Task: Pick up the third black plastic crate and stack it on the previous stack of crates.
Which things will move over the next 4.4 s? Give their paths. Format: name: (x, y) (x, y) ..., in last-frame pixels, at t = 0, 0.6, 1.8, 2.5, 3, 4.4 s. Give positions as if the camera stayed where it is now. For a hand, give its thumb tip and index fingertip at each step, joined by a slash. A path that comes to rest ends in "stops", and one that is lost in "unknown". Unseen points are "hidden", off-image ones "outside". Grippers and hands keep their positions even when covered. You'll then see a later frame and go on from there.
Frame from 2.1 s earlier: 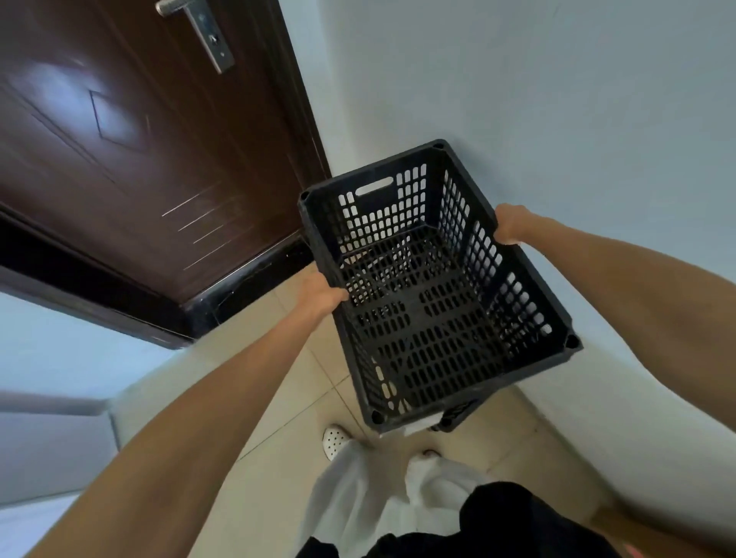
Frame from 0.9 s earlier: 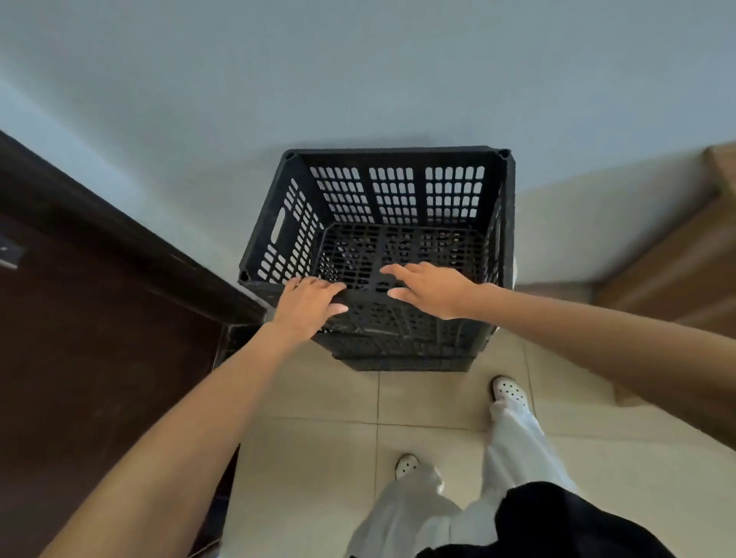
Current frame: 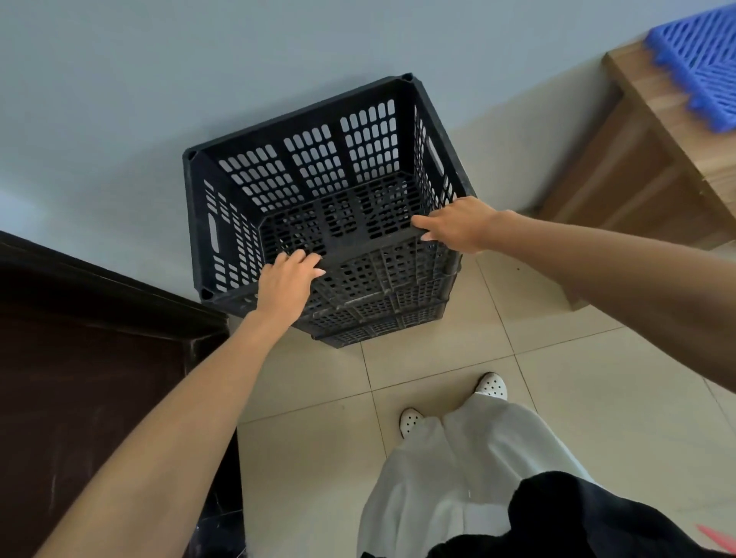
black plastic crate: (331, 209) (328, 205) (335, 187) (346, 178) (348, 178) (308, 181)
left hand: (316, 271)/(312, 258) (400, 250)/(393, 215) (403, 239)/(406, 204) (381, 122)/(391, 80) (387, 133)/(392, 82) (238, 200)/(216, 163)
right hand: (422, 234)/(413, 214) (417, 237)/(420, 214) (407, 237)/(423, 221) (421, 144)/(427, 101) (416, 119)/(415, 74) (251, 169)/(219, 126)

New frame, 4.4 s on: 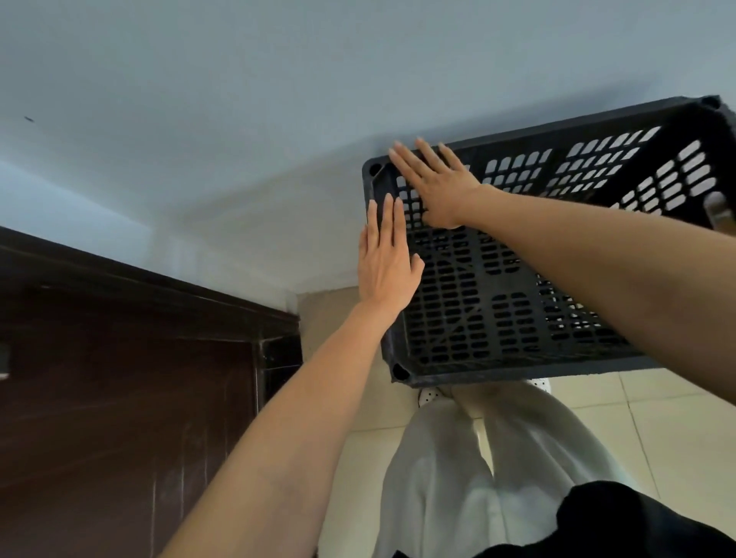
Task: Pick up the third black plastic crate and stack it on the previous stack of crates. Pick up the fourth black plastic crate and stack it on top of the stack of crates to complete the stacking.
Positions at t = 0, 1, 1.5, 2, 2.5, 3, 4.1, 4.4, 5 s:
black plastic crate: (541, 253) (518, 307) stops
left hand: (415, 254)/(393, 205) (381, 510)/(358, 492) outside outside unknown
right hand: (426, 208)/(397, 151) (391, 454)/(362, 451) outside outside outside unknown

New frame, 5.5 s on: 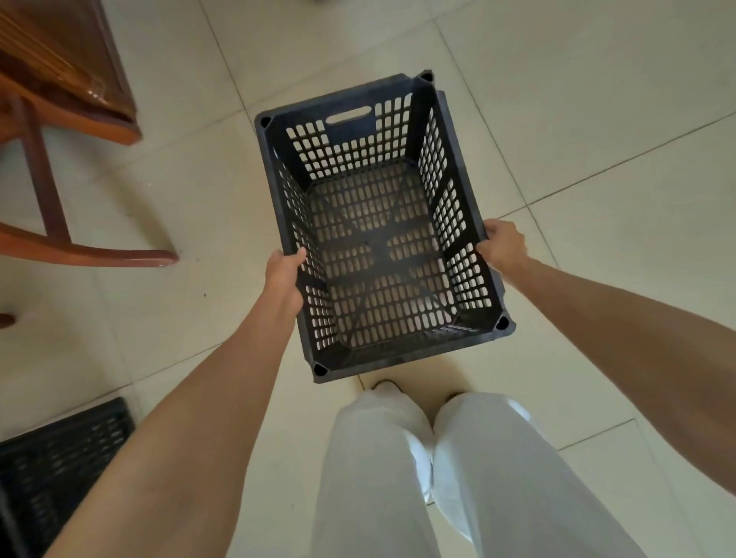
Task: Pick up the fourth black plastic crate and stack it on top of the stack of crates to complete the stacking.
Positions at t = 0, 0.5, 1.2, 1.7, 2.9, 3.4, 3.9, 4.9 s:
black plastic crate: (379, 230) (412, 252) (623, 28) outside hidden hidden hidden hidden
left hand: (306, 251)/(299, 251) (238, 160)/(258, 158) outside unknown
right hand: (479, 243)/(473, 230) (623, 216)/(611, 211) outside outside unknown

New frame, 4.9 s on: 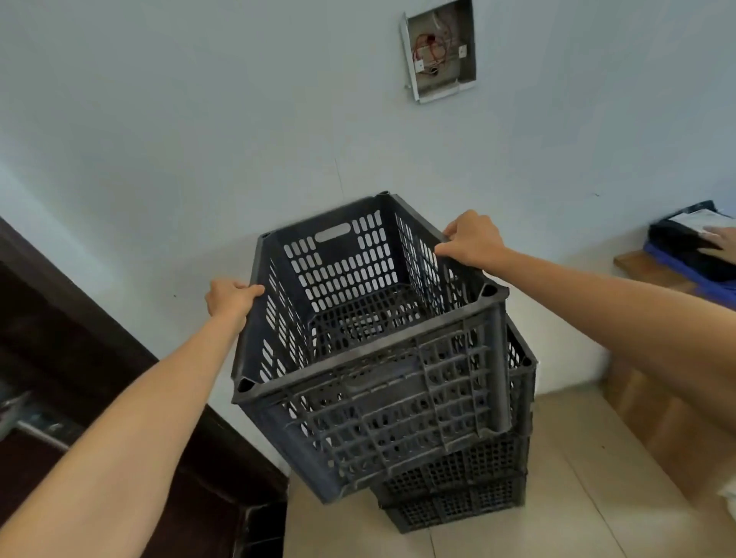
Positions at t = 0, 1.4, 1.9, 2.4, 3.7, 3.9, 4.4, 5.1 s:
black plastic crate: (368, 345) (402, 350) (467, 332) (445, 299) (414, 286) (412, 284) (403, 283) (400, 279)
left hand: (264, 288)/(255, 291) (292, 355)/(304, 342) (414, 347)/(397, 333) (483, 299)/(454, 291) (409, 292)/(399, 277) (426, 274)/(422, 261) (474, 247)/(473, 228) (481, 192)/(483, 176)
right hand: (440, 250)/(450, 247) (391, 373)/(391, 361) (519, 329)/(517, 325) (567, 246)/(531, 241) (481, 281)/(485, 272) (473, 279)/(480, 270) (469, 277)/(465, 240) (483, 214)/(499, 180)

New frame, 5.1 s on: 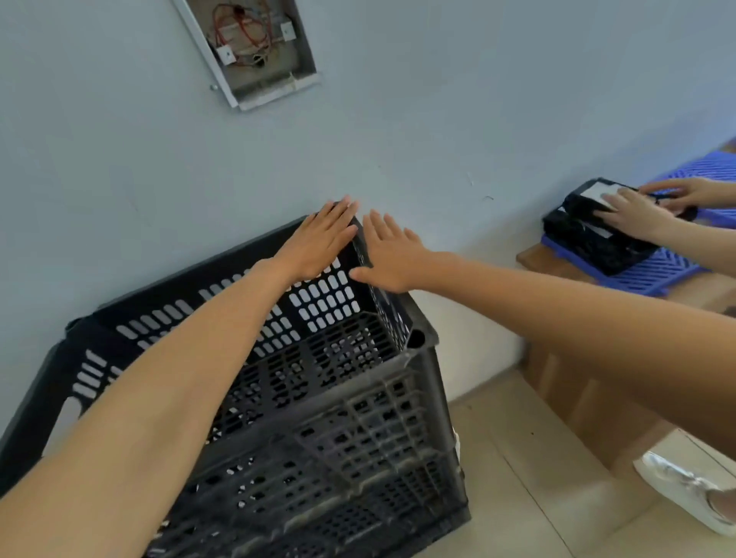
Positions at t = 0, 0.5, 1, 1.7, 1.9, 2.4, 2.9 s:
black plastic crate: (253, 380) (249, 388) (253, 387) (217, 403) (228, 401) (192, 454) (231, 457)
left hand: (350, 231)/(351, 204) (301, 266)/(300, 233) (50, 421)/(11, 380) (73, 435)/(18, 386) (60, 432)/(29, 393) (139, 520)/(118, 423) outside/(114, 453)
right hand: (352, 269)/(368, 214) (310, 275)/(318, 212) outside/(15, 353) (22, 381)/(31, 358) (35, 398)/(47, 365) (87, 525)/(132, 465) outside/(114, 471)

